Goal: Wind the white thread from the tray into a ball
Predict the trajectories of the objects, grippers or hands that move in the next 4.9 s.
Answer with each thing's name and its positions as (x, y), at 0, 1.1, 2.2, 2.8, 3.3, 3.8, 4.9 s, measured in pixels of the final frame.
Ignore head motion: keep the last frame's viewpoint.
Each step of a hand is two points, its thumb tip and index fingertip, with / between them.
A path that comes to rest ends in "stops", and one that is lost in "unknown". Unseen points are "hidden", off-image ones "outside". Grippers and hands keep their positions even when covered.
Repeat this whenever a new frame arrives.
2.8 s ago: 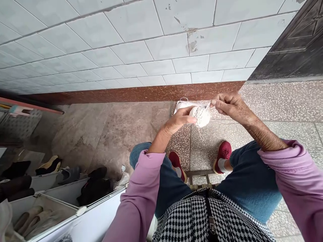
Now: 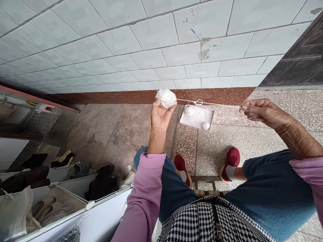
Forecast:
large ball of white thread: (166, 98) (152, 135) (161, 139) (156, 145) (156, 146) (157, 146) (154, 148)
left hand: (160, 99)/(161, 96) (139, 128)/(155, 122) (151, 137)/(161, 133) (147, 144)/(158, 138) (149, 145)/(159, 139) (148, 145)/(159, 139) (145, 147)/(148, 142)
right hand: (242, 107)/(243, 113) (207, 121)/(208, 121) (237, 187)/(229, 187) (210, 166)/(203, 159) (220, 157)/(217, 157) (192, 159)/(189, 155) unknown

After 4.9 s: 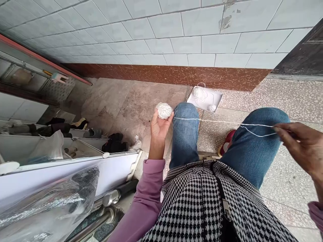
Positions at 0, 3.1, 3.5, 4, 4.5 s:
large ball of white thread: (164, 111) (164, 92) (168, 94) (194, 90) (163, 84)
left hand: (156, 109)/(159, 105) (155, 84)/(162, 86) (159, 86)/(166, 88) (188, 86)/(189, 86) (157, 79)/(160, 79)

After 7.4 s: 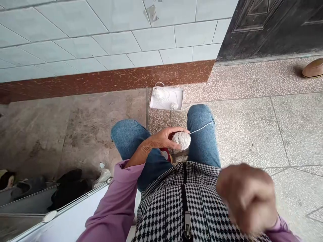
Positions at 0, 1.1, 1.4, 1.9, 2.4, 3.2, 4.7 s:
large ball of white thread: (182, 141) (151, 118) (151, 118) (164, 121) (178, 128) (193, 138) (191, 153)
left hand: (181, 150)/(189, 134) (143, 122)/(152, 106) (142, 122)/(152, 106) (167, 130)/(167, 112) (179, 134)/(184, 121) (197, 148)/(200, 130) (194, 164)/(199, 150)
right hand: (227, 169)/(232, 187) (202, 124)/(204, 126) (203, 125)/(206, 129) (204, 128)/(208, 129) (208, 124)/(210, 131) (209, 129)/(208, 130) (215, 145)/(216, 150)

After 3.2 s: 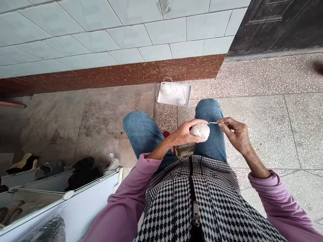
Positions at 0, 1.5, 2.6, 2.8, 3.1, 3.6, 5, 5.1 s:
large ball of white thread: (200, 132) (198, 146) (193, 145) (197, 141) (192, 131) (181, 120) (182, 100) (182, 101)
left hand: (205, 142)/(208, 125) (200, 157)/(207, 144) (195, 154)/(200, 140) (199, 151)/(205, 136) (195, 140)/(197, 124) (177, 122)/(183, 110) (188, 105)/(183, 94) (186, 103)/(183, 95)
right hand: (217, 123)/(216, 125) (224, 138)/(224, 144) (240, 134)/(243, 142) (237, 130)/(241, 136) (230, 131)/(228, 130) (218, 138)/(219, 140) (187, 118)/(192, 124) (192, 113)/(198, 119)

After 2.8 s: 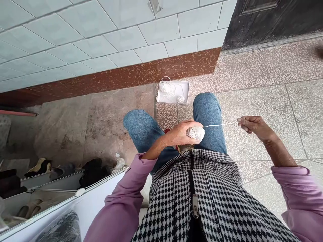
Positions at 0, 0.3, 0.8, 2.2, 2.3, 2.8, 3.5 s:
large ball of white thread: (196, 134) (190, 124) (178, 114) (179, 95) (178, 96) (178, 97) (181, 103)
left hand: (198, 143)/(203, 129) (192, 133)/(194, 117) (174, 115)/(180, 105) (185, 100)/(179, 90) (182, 98)/(179, 90) (180, 99)/(181, 92) (177, 96)/(187, 93)
right hand: (236, 121)/(240, 127) (228, 122)/(227, 122) (217, 130)/(218, 133) (183, 111)/(189, 117) (188, 106)/(195, 112) (193, 103)/(193, 98) (189, 103)/(189, 101)

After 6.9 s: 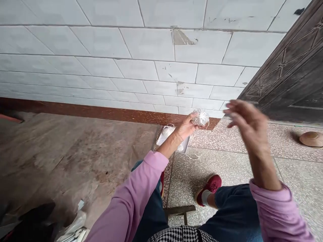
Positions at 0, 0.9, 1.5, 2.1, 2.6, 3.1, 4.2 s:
large ball of white thread: (200, 119) (206, 132) (204, 121) (199, 117) (206, 123) (210, 141) (210, 124)
left hand: (197, 113)/(200, 113) (208, 128)/(207, 127) (202, 118)/(202, 119) (199, 115)/(198, 114) (207, 124)/(207, 119) (211, 145)/(218, 141) (211, 125)/(207, 119)

